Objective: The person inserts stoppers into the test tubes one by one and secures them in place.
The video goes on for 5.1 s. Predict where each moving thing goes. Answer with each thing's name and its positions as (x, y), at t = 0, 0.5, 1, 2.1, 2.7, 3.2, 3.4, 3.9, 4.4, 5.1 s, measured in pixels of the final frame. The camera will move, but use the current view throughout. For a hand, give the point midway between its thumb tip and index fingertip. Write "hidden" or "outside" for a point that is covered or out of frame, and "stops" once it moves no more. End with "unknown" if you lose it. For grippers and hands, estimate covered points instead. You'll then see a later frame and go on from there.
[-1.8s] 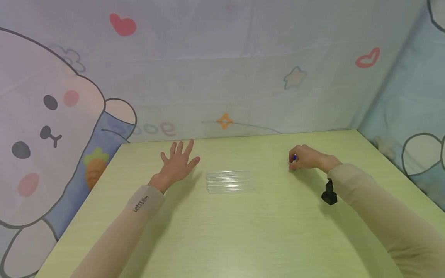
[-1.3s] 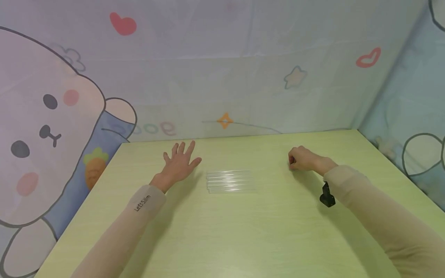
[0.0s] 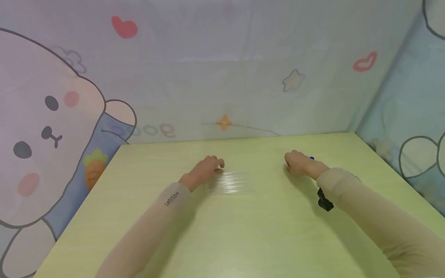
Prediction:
clear test tube: (228, 174) (228, 173) (228, 171) (220, 156) (222, 155) (223, 155) (225, 155) (227, 155) stops
blue stopper: hidden hidden hidden (282, 153) (270, 150) (263, 149) (260, 150) (256, 151) stops
left hand: (222, 169) (224, 170) (226, 167) (220, 156) (223, 156) (223, 156) (224, 156) (226, 156) (227, 156) (230, 157)
right hand: (283, 166) (283, 166) (283, 165) (275, 155) (268, 147) (260, 149) (259, 150) (254, 150) stops

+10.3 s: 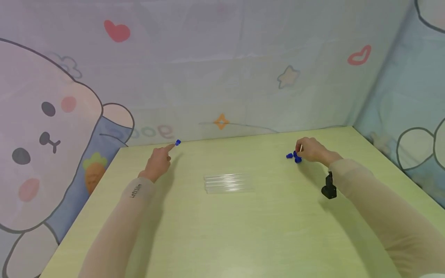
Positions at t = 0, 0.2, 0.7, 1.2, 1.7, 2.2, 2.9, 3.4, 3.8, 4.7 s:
clear test tube: (163, 156) (157, 159) (151, 163) (149, 167) (148, 170) (149, 173) stops
blue stopper: (178, 142) (170, 145) (164, 149) (161, 153) (160, 155) stops
left hand: (172, 151) (166, 152) (161, 156) (159, 158) (159, 160) (160, 162) (167, 156) (193, 153) (216, 161) (227, 171)

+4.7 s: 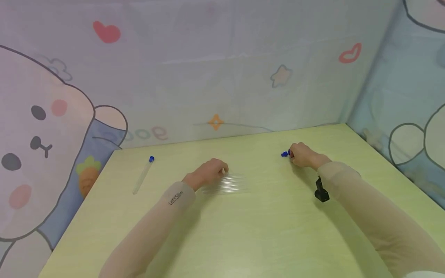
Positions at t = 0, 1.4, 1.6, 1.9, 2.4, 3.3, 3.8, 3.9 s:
clear test tube: (222, 175) (218, 165) (218, 164) (218, 163) (219, 160) (221, 155) stops
blue stopper: hidden (288, 151) (288, 148) (285, 145) (275, 145) (259, 145) (252, 145) (251, 146)
left hand: (223, 171) (221, 163) (221, 163) (222, 161) (223, 158) (225, 155) stops
right hand: (286, 157) (283, 152) (283, 149) (279, 145) (272, 145) (257, 145) (250, 146) (249, 146)

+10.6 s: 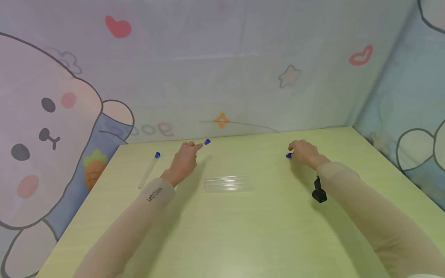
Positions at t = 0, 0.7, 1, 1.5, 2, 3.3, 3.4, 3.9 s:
clear test tube: (189, 157) (160, 161) (155, 164) (155, 168) stops
blue stopper: (207, 142) (171, 146) (165, 150) (164, 152) stops
left hand: (199, 150) (167, 153) (163, 157) (162, 160) (163, 160) (201, 156) (204, 156) (223, 167)

